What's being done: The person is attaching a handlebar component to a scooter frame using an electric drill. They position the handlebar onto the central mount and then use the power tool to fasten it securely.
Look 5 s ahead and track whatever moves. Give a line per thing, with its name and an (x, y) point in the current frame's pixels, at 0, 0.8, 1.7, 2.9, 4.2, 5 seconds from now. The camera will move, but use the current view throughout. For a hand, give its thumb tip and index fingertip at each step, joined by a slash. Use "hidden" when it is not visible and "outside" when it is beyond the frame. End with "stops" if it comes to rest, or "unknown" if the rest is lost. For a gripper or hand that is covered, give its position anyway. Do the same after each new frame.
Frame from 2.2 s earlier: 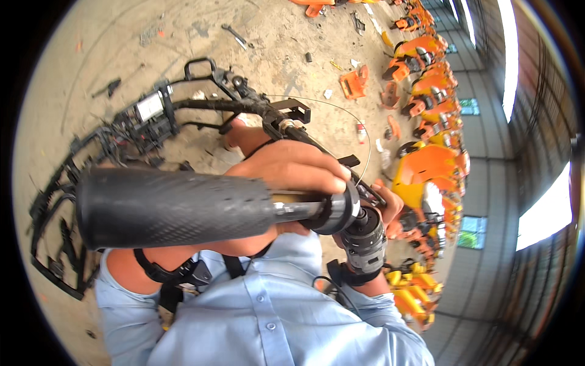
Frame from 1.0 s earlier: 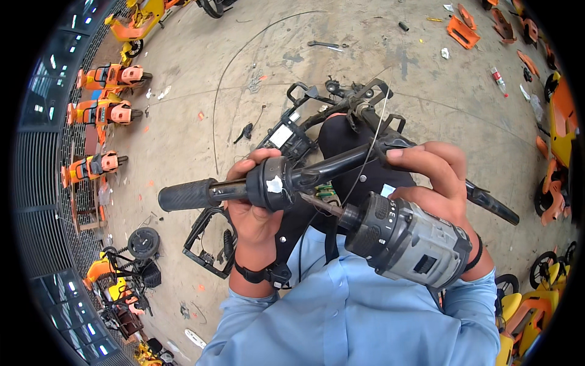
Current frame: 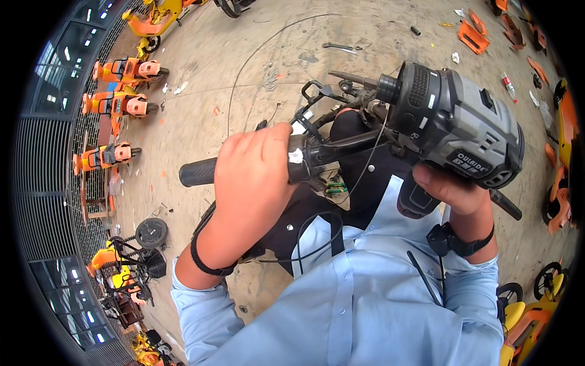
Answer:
grey and black cordless drill: (452, 128) (461, 140) (473, 159) (475, 174) (474, 181) (472, 170)
black scooter handlebar with rubber grip: (329, 152) (333, 151) (341, 153) (342, 156) (345, 159) (353, 156)
left hand: (293, 171)/(292, 129) (292, 197)/(281, 176) (299, 178)/(289, 150) (297, 161)/(295, 148) (295, 174)/(294, 146) (299, 182)/(300, 163)
right hand: (416, 178)/(416, 133) (416, 186)/(418, 140) (416, 186)/(429, 130) (416, 190)/(429, 140) (421, 194)/(426, 164) (422, 199)/(436, 154)

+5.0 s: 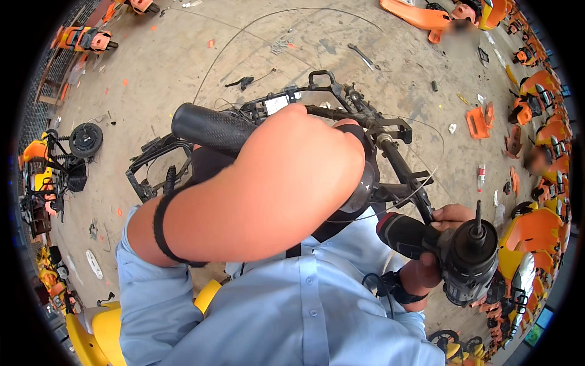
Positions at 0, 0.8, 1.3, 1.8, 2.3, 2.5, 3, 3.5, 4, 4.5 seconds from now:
grey and black cordless drill: (464, 256) (445, 259) (448, 258) (452, 258) (453, 266) (452, 265) (455, 262) (460, 258) (474, 254) (479, 253)
black scooter handlebar with rubber grip: (379, 192) (374, 188) (380, 189) (373, 184) (376, 185) (374, 186) (371, 186) (366, 183) (377, 186) (377, 182)
left hand: (305, 184)/(318, 166) (313, 175)/(317, 160) (313, 174)/(321, 159) (252, 122)/(248, 109) (244, 127)/(242, 122) (240, 138)/(239, 126) (228, 120)/(210, 113) (217, 150)/(210, 87) (248, 144)/(211, 113) (242, 139)/(207, 87)
right hand: (423, 261)/(437, 225) (408, 246)/(425, 220) (411, 248)/(431, 221) (407, 245)/(431, 220) (408, 252)/(435, 227) (406, 253)/(435, 227) (418, 249)/(440, 222) (426, 248)/(447, 219) (449, 250)/(463, 221) (443, 242)/(464, 212)

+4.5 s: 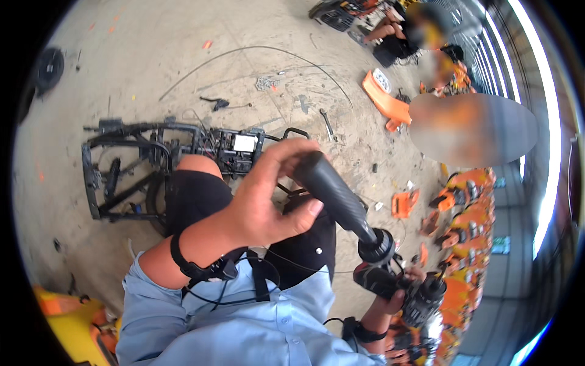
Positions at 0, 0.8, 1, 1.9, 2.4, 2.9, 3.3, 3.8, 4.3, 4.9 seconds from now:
grey and black cordless drill: (420, 298) (405, 305) (402, 305) (406, 306) (393, 301) stops
black scooter handlebar with rubber grip: (382, 254) (375, 257) stops
left hand: (316, 207)/(314, 148) (305, 196)/(317, 190) (305, 196)/(318, 190) (307, 198)/(322, 188) (310, 197)/(318, 191) (300, 202)/(313, 192) (300, 201)/(316, 191) (301, 201)/(315, 192) stops
right hand: (396, 292)/(408, 275) (384, 296)/(395, 281) (374, 304)/(392, 285) (381, 303)/(397, 283) (373, 288)/(386, 278) (373, 284)/(387, 275) (375, 283)/(388, 274) (375, 285)/(388, 276) stops

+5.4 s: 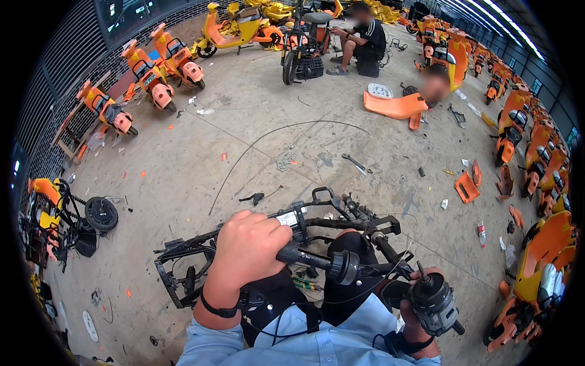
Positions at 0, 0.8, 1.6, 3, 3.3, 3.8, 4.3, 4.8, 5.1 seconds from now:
black scooter handlebar with rubber grip: (366, 270) (365, 270) (366, 270) (366, 271) (367, 272) (368, 273) (370, 276) (371, 283) (373, 286)
left hand: (275, 254)/(278, 243) (275, 253)/(277, 243) (279, 253)/(278, 243) (281, 252)/(277, 244) (280, 252)/(279, 244) (278, 253)/(282, 245) (280, 256)/(282, 249) (282, 264)/(285, 256) (285, 267)/(288, 259)
right hand: (397, 299)/(412, 281) (397, 297)/(415, 279) (396, 298)/(414, 281) (396, 298)/(414, 280) (398, 299)/(416, 280) (398, 300)/(414, 281) (398, 301)/(417, 280) (402, 307)/(416, 283) (406, 314)/(420, 283)

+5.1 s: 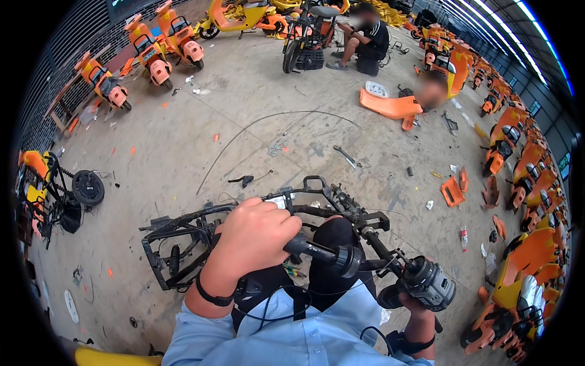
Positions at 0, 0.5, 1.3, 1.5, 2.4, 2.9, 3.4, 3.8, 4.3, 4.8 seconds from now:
grey and black cordless drill: (427, 283) (442, 292) (479, 255) (467, 227) (419, 217) (392, 245) (371, 232) (352, 211) (333, 199) (336, 209)
black scooter handlebar with rubber grip: (367, 265) (368, 266) (369, 269) (368, 269) (371, 278) stops
left hand: (281, 241)/(286, 232) (282, 242)/(286, 233) (285, 245)/(288, 238) (284, 246)/(288, 239) (291, 259)/(293, 253) (297, 250)/(289, 242) (293, 249)/(289, 241) (290, 249)/(288, 241) (294, 247)/(288, 241) (290, 251)/(287, 242)
right hand: (397, 296)/(409, 267) (414, 317)/(420, 277) (461, 278)/(459, 239) (444, 256)/(439, 218) (410, 256)/(400, 218) (398, 276)/(381, 233) (386, 265)/(369, 244) (379, 247)/(360, 215) (374, 226)/(367, 174) (379, 233)/(378, 185)

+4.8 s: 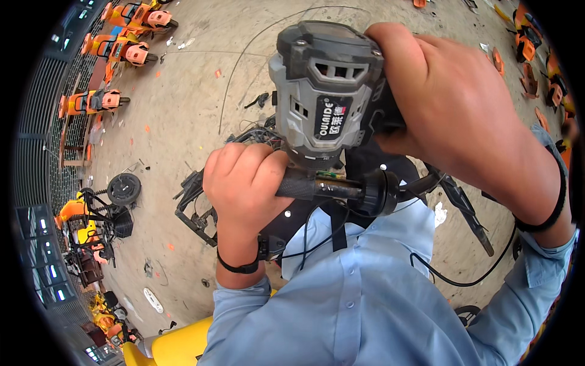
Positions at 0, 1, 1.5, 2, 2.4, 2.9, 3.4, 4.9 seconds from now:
grey and black cordless drill: (329, 93) (319, 95) (318, 96) (317, 94) (310, 96) (307, 96) (300, 98) (342, 123)
left hand: (293, 167)/(280, 158) (300, 162)/(270, 166) (298, 161)/(278, 161) (299, 159)/(275, 162) (296, 162)/(276, 160) (292, 160)/(272, 160) (289, 159)/(271, 156) (307, 21)/(341, 31)
right hand: (408, 118)/(378, 42) (398, 102)/(399, 60) (391, 104)/(407, 66) (392, 107)/(409, 67) (390, 101)/(401, 68) (395, 100)/(405, 63) (386, 92)/(395, 55) (399, 98)/(408, 82)

